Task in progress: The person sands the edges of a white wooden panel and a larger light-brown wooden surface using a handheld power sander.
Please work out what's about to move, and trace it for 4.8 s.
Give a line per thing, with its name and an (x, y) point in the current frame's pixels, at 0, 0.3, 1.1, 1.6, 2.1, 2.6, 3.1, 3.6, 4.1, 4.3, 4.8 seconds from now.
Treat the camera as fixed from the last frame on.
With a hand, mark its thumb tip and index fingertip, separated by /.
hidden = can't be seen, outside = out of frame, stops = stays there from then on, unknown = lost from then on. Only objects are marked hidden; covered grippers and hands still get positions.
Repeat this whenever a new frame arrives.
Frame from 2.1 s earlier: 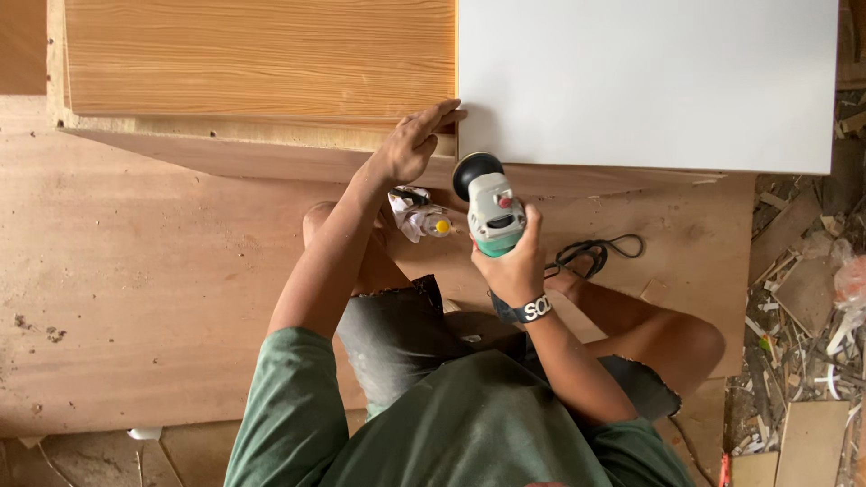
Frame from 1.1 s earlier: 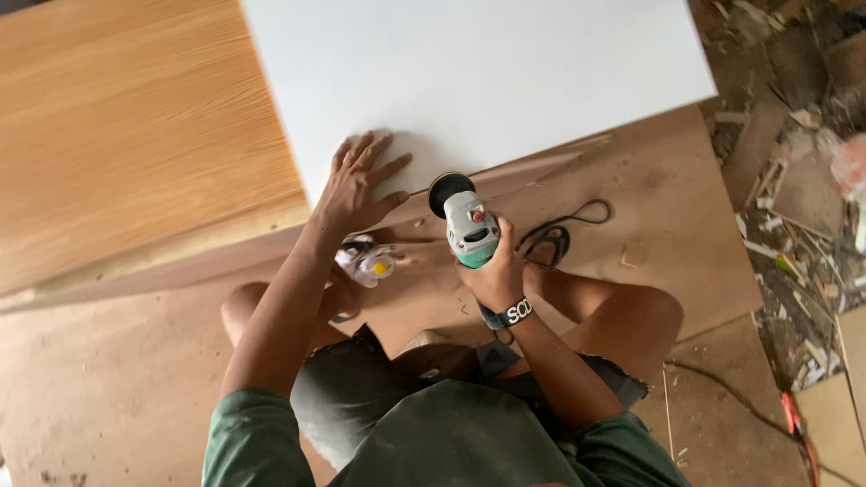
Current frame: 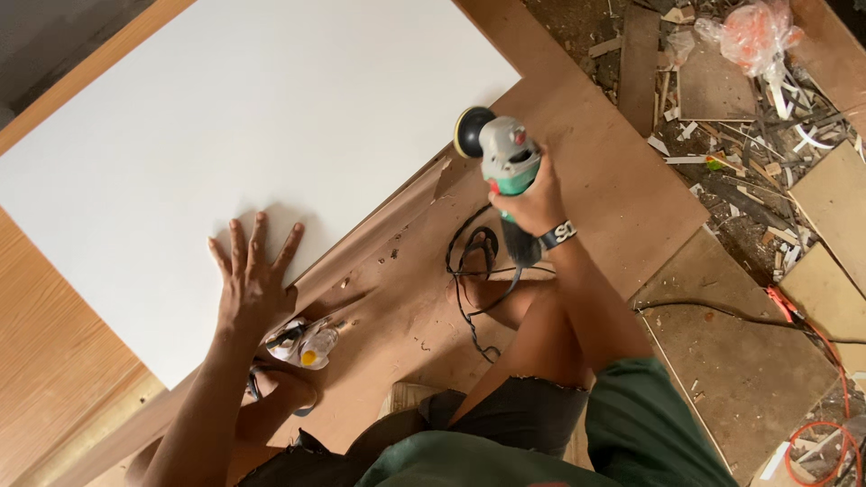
green and grey power sander: (510, 162) (554, 129) (412, 271) (236, 393) (224, 403) (311, 314) (429, 219) (524, 139) (571, 121) (545, 166) (355, 319)
left hand: (288, 294)/(303, 227) (291, 292)/(304, 228) (221, 347)/(204, 319) (120, 406)/(126, 362) (94, 412)/(104, 358) (242, 316)/(224, 289) (341, 228)/(330, 195) (372, 200)/(367, 168) (370, 205)/(365, 171) (341, 235)/(343, 205) (189, 374)/(181, 351)
right hand: (490, 196)/(524, 145) (525, 156)/(566, 112) (397, 313)/(428, 243) (251, 433)/(241, 366) (244, 441)/(233, 371) (315, 355)/(324, 285) (424, 256)/(445, 192) (508, 169)/(537, 118) (542, 146)/(586, 106) (510, 193)/(557, 149) (338, 350)/(370, 296)

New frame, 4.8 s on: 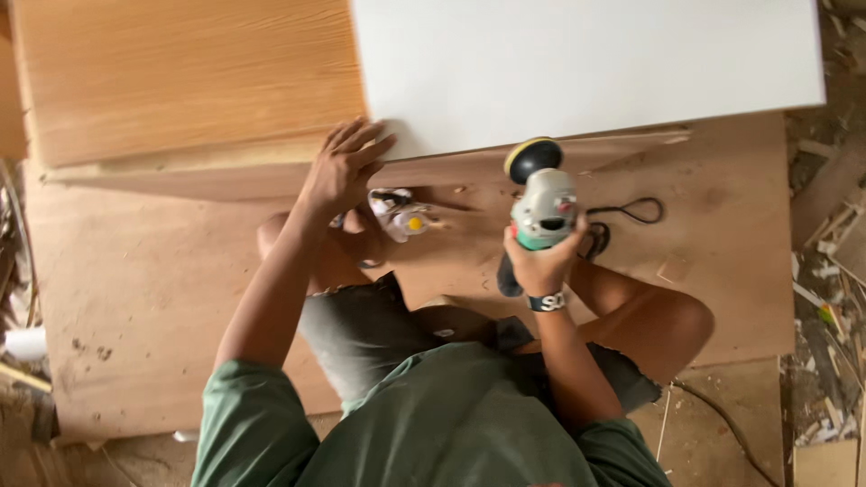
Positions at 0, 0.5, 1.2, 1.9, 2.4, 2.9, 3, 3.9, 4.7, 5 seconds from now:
green and grey power sander: (545, 214) (414, 215) (480, 206) (633, 186) (734, 181) (820, 179) (832, 190) (843, 215) (690, 248) (642, 235)
white wooden panel: (587, 57) (587, 57) (587, 57) (587, 57) (587, 57) (587, 57) (587, 57) outside (476, 51) (480, 44)
left hand: (385, 163)/(396, 141) (328, 108)/(373, 108) (438, 92)/(440, 74) (559, 94)/(537, 28) (561, 93)/(536, 30) (570, 111)/(566, 46) (608, 123)/(628, 92) (784, 112)/(791, 96) (581, 112)/(582, 61) (588, 112)/(585, 58)
right hand: (508, 229)/(574, 204) (402, 232)/(434, 201) (465, 227)/(505, 191) (606, 205)/(666, 175) (696, 195)/(771, 175) (782, 184)/(855, 174) (791, 190)/(859, 187) (803, 207)/outside (650, 250)/(730, 250) (608, 246)/(675, 235)

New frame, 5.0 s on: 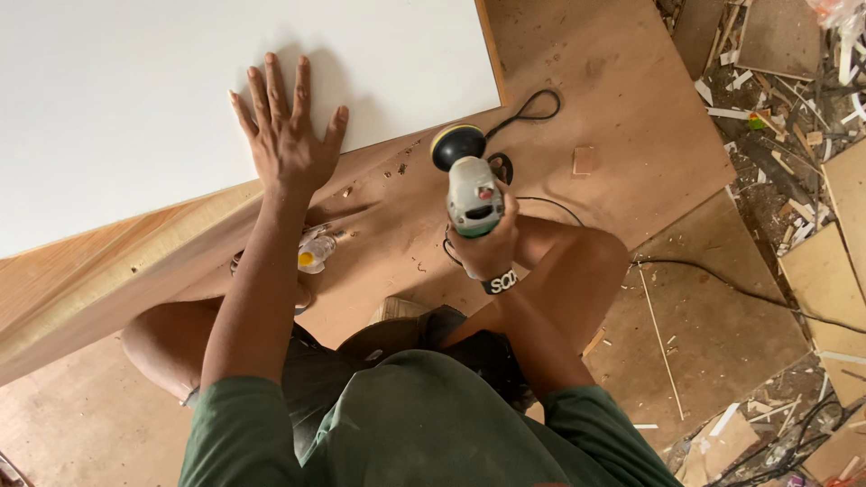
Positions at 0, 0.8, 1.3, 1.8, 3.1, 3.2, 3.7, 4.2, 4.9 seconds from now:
green and grey power sander: (474, 198) (522, 175) (485, 193) (448, 192) (527, 180) stops
right hand: (452, 221)/(500, 184) (491, 196)/(545, 163) (459, 220)/(512, 180) (437, 223)/(473, 172) (499, 192)/(545, 156) (498, 192)/(543, 156) (504, 186)/(544, 159) (492, 193)/(544, 154) (495, 191)/(549, 153)

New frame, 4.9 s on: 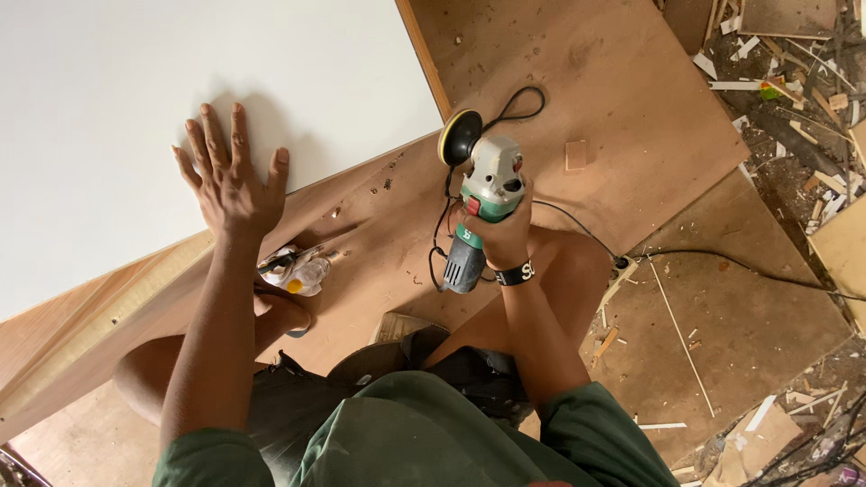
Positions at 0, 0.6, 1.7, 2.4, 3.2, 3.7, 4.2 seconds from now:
green and grey power sander: (489, 195) (492, 194) (498, 192) (559, 185) (539, 182) (533, 184) (459, 220)
white wooden panel: (187, 111) (187, 111) (187, 111) (168, 95) (156, 104) (143, 116) (133, 149)
left hand: (285, 152)/(238, 108) (284, 151)/(237, 107) (283, 151)/(236, 106) (455, 124)/(421, 82) (443, 126)/(426, 96) (310, 197)/(287, 165) (333, 279)/(356, 260)
right hand: (453, 215)/(508, 169) (453, 214)/(509, 169) (463, 210)/(512, 167) (515, 194)/(583, 163) (498, 195)/(560, 158) (497, 194)/(548, 161) (444, 219)/(432, 199)

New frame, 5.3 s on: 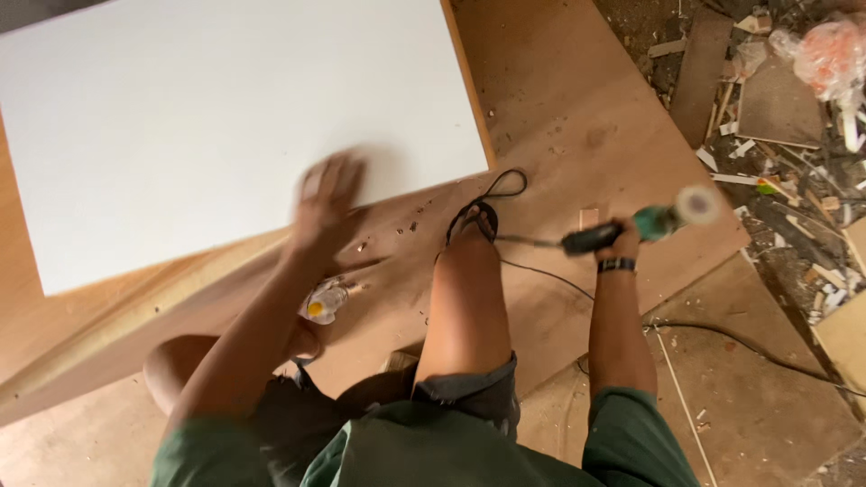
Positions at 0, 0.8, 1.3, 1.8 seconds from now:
green and grey power sander: (647, 225) (547, 286) (532, 296) (522, 304)
white wooden panel: (237, 124) (261, 113) (260, 114) (263, 106)
left hand: (375, 204)/(364, 162) (260, 223)/(236, 187) (252, 231)/(237, 188) (250, 228)/(234, 185)
right hand: (614, 215)/(617, 226) (529, 280)/(533, 293) (517, 282)/(518, 305) (531, 303)/(507, 311)

